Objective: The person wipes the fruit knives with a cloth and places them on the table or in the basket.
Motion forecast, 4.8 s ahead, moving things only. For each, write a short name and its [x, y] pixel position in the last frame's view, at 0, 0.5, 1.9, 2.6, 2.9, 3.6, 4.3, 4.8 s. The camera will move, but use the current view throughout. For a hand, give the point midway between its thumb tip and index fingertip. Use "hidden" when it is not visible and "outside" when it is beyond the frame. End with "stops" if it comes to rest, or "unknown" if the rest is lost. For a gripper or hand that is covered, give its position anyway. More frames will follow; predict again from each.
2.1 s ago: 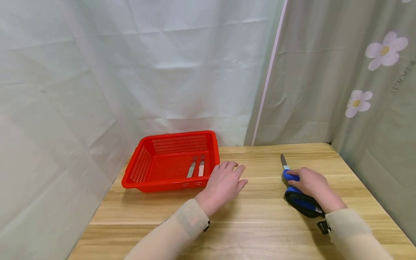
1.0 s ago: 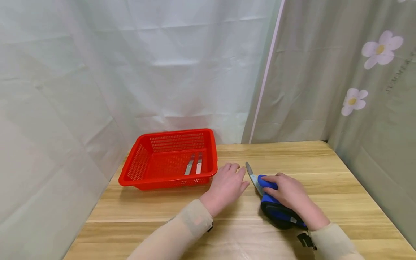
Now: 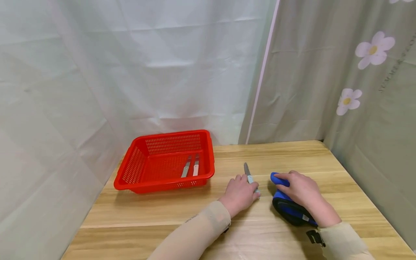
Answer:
fruit knife with light blue handle: [250, 178] [249, 178] [241, 179] [221, 180] [214, 179] [208, 178] [208, 177] [207, 175]
folded blue cloth with black edging: [284, 199] [284, 199] [281, 194] [266, 192] [259, 192] [247, 188] [238, 188] [231, 189]
left hand: [252, 192] [240, 188] [226, 186] [210, 185] [204, 186] [199, 185] stops
right hand: [270, 182] [269, 183] [265, 177] [249, 176] [242, 176] [231, 172] [221, 173] [212, 176]

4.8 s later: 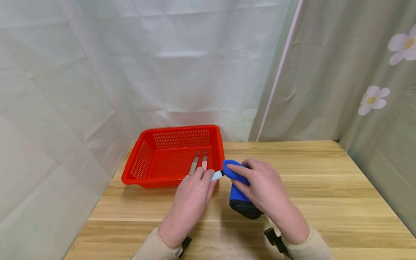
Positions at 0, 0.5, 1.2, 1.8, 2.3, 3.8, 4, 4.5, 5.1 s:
folded blue cloth with black edging: [242, 191] [238, 193] [244, 190] [250, 188] [255, 186] [236, 192] [238, 192] [244, 187] [252, 185]
left hand: [208, 181] [209, 180] [208, 181] [207, 180] [206, 179] [206, 179] [205, 178] [203, 175] [201, 174]
right hand: [223, 176] [220, 179] [227, 175] [233, 172] [239, 170] [218, 177] [220, 176] [227, 172] [235, 169]

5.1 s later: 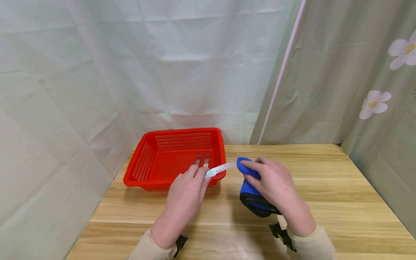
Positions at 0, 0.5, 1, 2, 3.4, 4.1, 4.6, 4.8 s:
folded blue cloth with black edging: [253, 188] [251, 185] [250, 186] [246, 190] [241, 195] [247, 192] [251, 189] [252, 189]
left hand: [202, 176] [201, 177] [196, 180] [204, 182] [208, 185] [207, 184] stops
right hand: [236, 171] [236, 169] [234, 170] [229, 174] [222, 180] [230, 175] [235, 172] [237, 171]

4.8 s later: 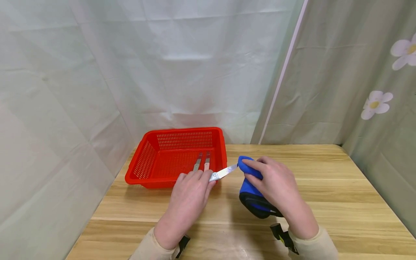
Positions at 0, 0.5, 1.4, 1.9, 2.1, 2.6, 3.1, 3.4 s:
fruit knife with light blue handle: [216, 176] [216, 177] [217, 177] [216, 177] [216, 177] [214, 176] [203, 172] [197, 167]
folded blue cloth with black edging: [253, 188] [244, 190] [242, 194] [249, 189] [251, 188] [251, 189] [252, 192] [252, 192]
left hand: [206, 181] [207, 181] [208, 184] [207, 182] [207, 181] [206, 182] [193, 177] [186, 175]
right hand: [238, 170] [227, 175] [224, 178] [233, 172] [235, 171] [237, 171] [236, 175] [235, 175]

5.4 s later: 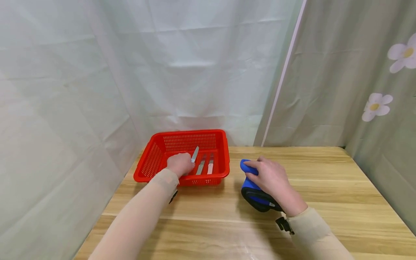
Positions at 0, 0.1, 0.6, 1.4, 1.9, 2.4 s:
folded blue cloth with black edging: [254, 187] [254, 187] [253, 188] [254, 192] [253, 196] [254, 201]
right hand: [238, 169] [238, 170] [238, 172] [239, 175] [238, 181] [240, 187]

